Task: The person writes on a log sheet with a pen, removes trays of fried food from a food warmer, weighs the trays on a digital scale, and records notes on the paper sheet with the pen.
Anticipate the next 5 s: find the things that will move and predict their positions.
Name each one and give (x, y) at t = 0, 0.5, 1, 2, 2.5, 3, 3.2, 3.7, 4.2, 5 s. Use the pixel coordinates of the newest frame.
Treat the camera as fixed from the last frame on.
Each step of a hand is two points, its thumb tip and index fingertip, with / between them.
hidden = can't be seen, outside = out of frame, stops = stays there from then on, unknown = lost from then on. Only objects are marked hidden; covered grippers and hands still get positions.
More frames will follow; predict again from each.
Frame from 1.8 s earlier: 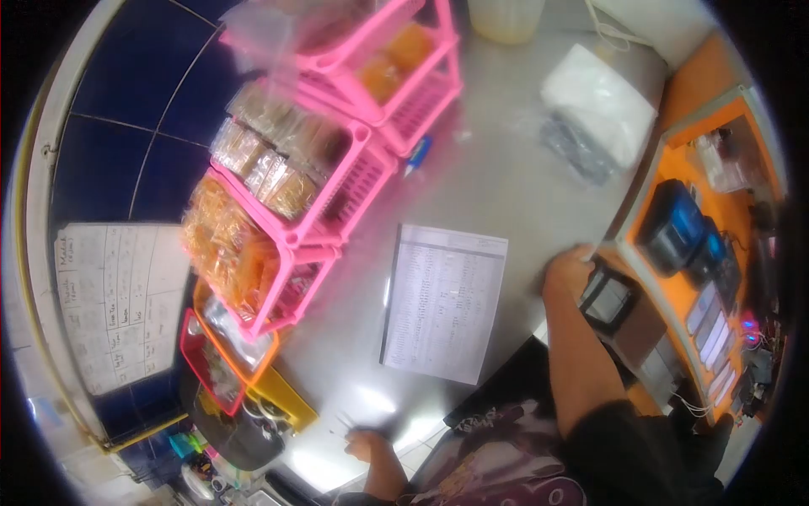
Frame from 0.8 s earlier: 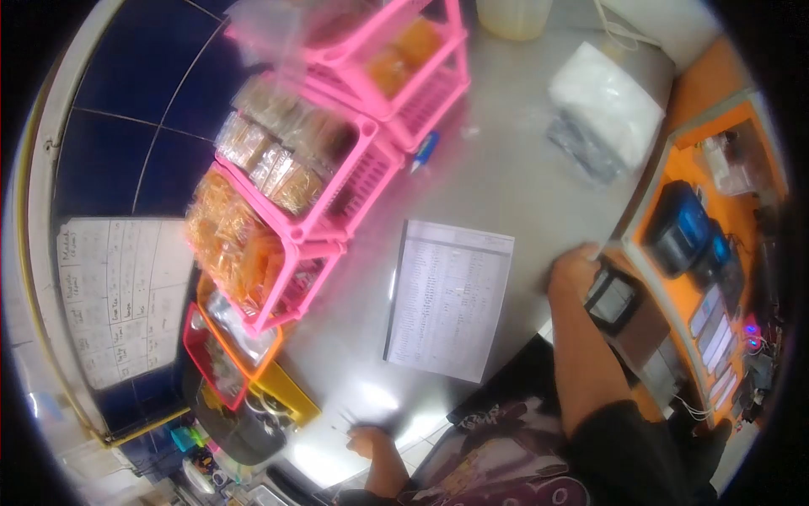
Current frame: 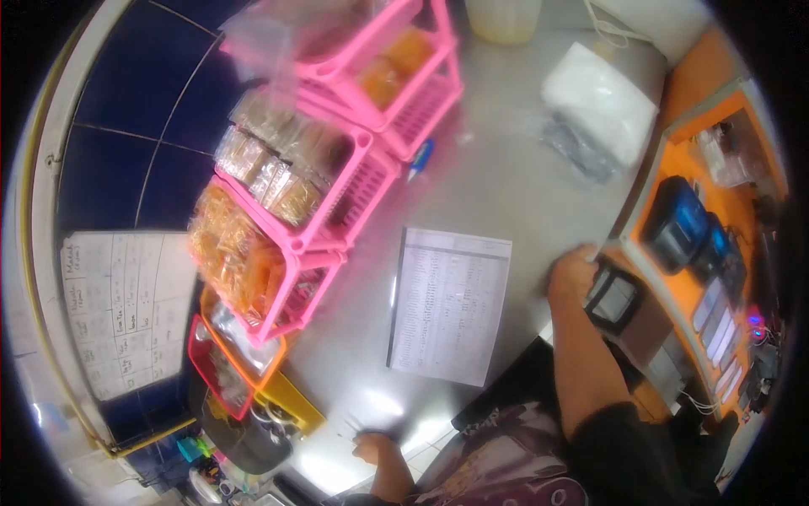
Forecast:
white pen: (349, 439) (348, 436) (397, 470) (460, 502) outside outside outside hidden hidden outside
left hand: (353, 438)/(363, 448) (354, 438)/(361, 445) (361, 433)/(365, 436) (464, 501)/(461, 501) outside outside outside outside outside outside
right hand: (595, 240)/(585, 265) (592, 243)/(585, 266) (576, 259)/(579, 254) (399, 433)/(401, 423) outside outside outside outside outside outside

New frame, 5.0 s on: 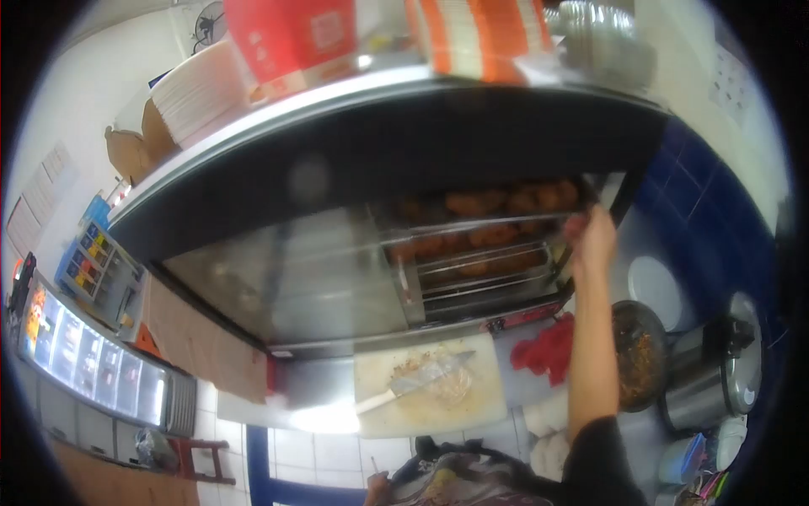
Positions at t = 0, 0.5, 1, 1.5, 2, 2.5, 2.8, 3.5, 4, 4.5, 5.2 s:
white pen: (374, 467) hidden hidden hidden hidden (383, 469) (389, 463) (398, 424) (416, 346) (514, 234) (550, 297)
metal tray of fried chicken: (487, 205) (517, 210) (510, 196) (528, 215) (532, 214) (507, 222) (505, 224) (509, 264) (516, 287) (519, 284) (518, 280)
left hand: (393, 478)/(388, 476) (400, 455)/(395, 453) (393, 457)/(389, 456) (420, 462)/(413, 459) (404, 444)/(401, 443) (392, 483)/(389, 482) (393, 474)/(392, 475) (413, 450)/(404, 453) (410, 366)/(415, 361) (487, 271)/(489, 247) (525, 339)/(531, 313)
right hand: (596, 205)/(587, 208) (601, 254)/(590, 257) (593, 207)/(583, 210) (560, 255)/(549, 258) (588, 250)/(555, 262) (581, 210)/(567, 207) (572, 216)/(559, 213) (510, 337)/(511, 309) (526, 384)/(533, 348) stops

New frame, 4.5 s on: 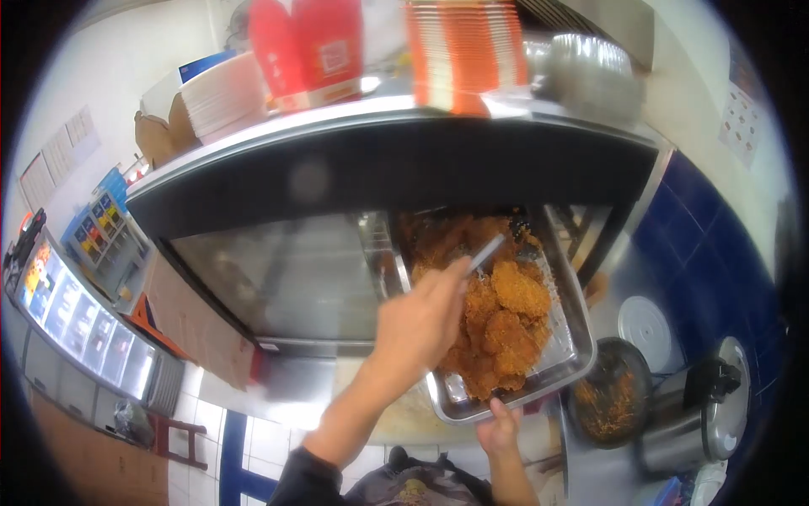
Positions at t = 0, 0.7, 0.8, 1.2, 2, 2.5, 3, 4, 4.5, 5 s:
white pen: (482, 257) (511, 319) (519, 312) (557, 296) (540, 248) (559, 336) (533, 370) (495, 399) (468, 340) (415, 373)
metal tray of fried chicken: (490, 306) (489, 303) (488, 302) (494, 300) (499, 310) (500, 303) (499, 302) (500, 306) (497, 305) (501, 290)
left hand: (453, 288)/(457, 266) (482, 355)/(489, 331) (498, 342)/(506, 320) (537, 308)/(538, 292) (528, 256)/(509, 258) (532, 352)/(534, 338) (501, 396)/(518, 377) (474, 423)/(482, 405) (457, 371)/(455, 354) (389, 401)/(389, 390)
right hand: (490, 404)/(502, 371) (492, 402)/(500, 371) (493, 402)/(500, 371) (491, 398)/(495, 373) (493, 400)/(494, 374) (499, 398)/(500, 370) (495, 400)/(502, 370) (508, 400)/(512, 368) (512, 398)/(519, 365) (544, 365)/(536, 341)

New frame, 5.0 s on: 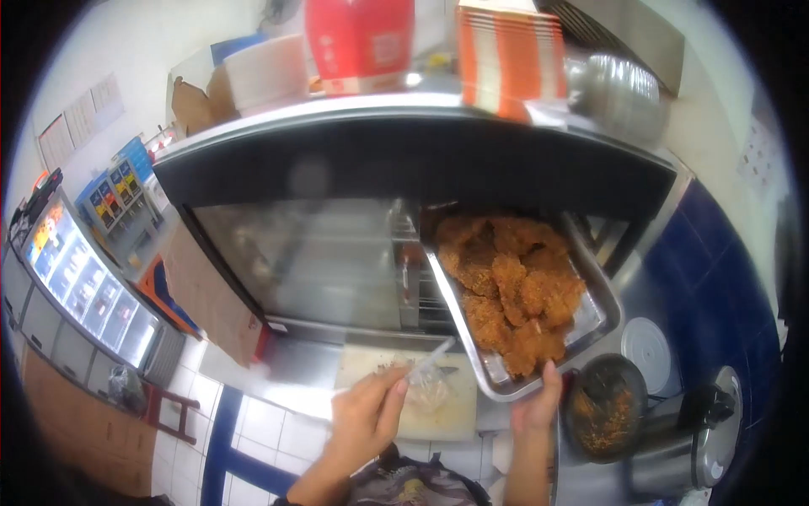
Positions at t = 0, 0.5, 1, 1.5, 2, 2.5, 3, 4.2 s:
white pen: (430, 359) (394, 415) (410, 427) (407, 431) outside outside outside hidden
metal tray of fried chicken: (516, 291) (502, 275) (500, 247) (508, 248) (500, 235) (502, 230) hidden hidden
left hand: (401, 385)/(402, 373) (386, 425)/(389, 415) (399, 436)/(404, 427) (397, 437)/(404, 431) (387, 444)/(393, 439) (391, 468)/(391, 462) outside unknown
right hand: (549, 367)/(543, 344) (560, 319)/(550, 305) (565, 259)/(551, 252) (584, 249)/(572, 245) (562, 259)/(553, 259) (553, 265)/(543, 263) outside unknown

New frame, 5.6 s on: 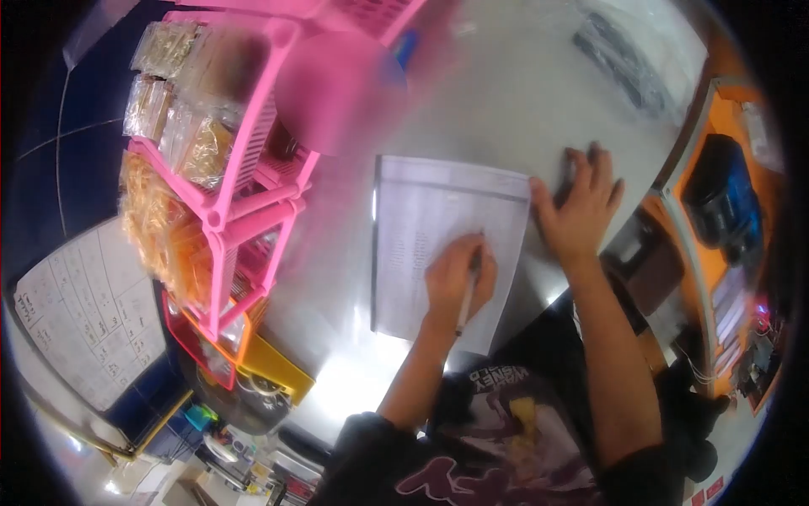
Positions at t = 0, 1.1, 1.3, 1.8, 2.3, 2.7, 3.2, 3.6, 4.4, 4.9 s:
white pen: (469, 288) (481, 285) (447, 294) (409, 272) (408, 272) (406, 276) (403, 280) (439, 303) (424, 289) (412, 270)
left hand: (483, 245)/(473, 241) (504, 235)/(493, 238) (471, 243)/(460, 246) (420, 226)/(409, 229) (417, 225)/(407, 230) (417, 226)/(410, 233) (417, 232)/(409, 236) (457, 255)/(446, 254) (440, 243)/(428, 245) (421, 231)/(408, 228)

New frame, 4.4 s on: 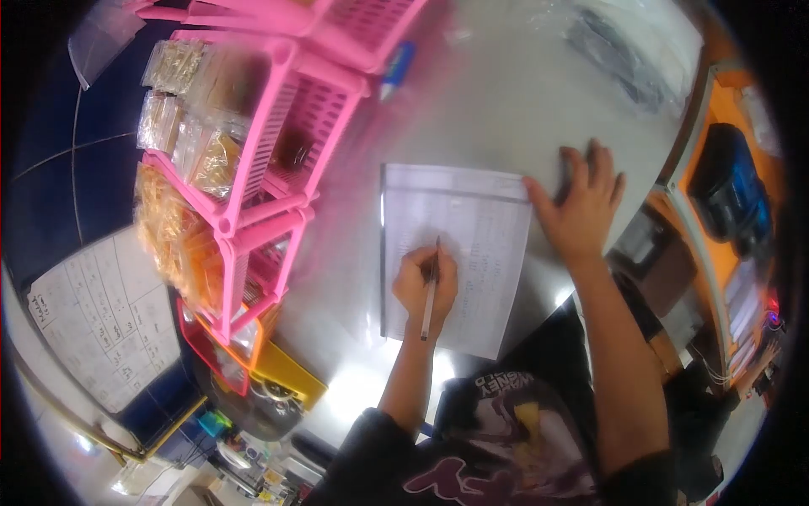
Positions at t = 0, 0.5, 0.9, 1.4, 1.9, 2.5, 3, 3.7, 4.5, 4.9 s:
white pen: (430, 293) (418, 275) (417, 272) (411, 274) (409, 268) hidden hidden (479, 276) hidden hidden
left hand: (444, 248)/(433, 250) (425, 236)/(413, 233) (421, 235)/(410, 233) (416, 235)/(408, 233) (417, 232)/(407, 229) (411, 235)/(402, 227) (426, 211)/(422, 208) (496, 239)/(485, 234) (505, 251)/(486, 241) (474, 232)/(466, 220)
right hand: (530, 182)/(570, 148) (530, 182)/(569, 148) (532, 182)/(571, 149) (539, 186)/(576, 152) (537, 186)/(576, 153) (532, 188)/(565, 152) (548, 189)/(580, 151) (534, 186)/(573, 153) (542, 207)/(579, 164) (545, 198)/(576, 160)

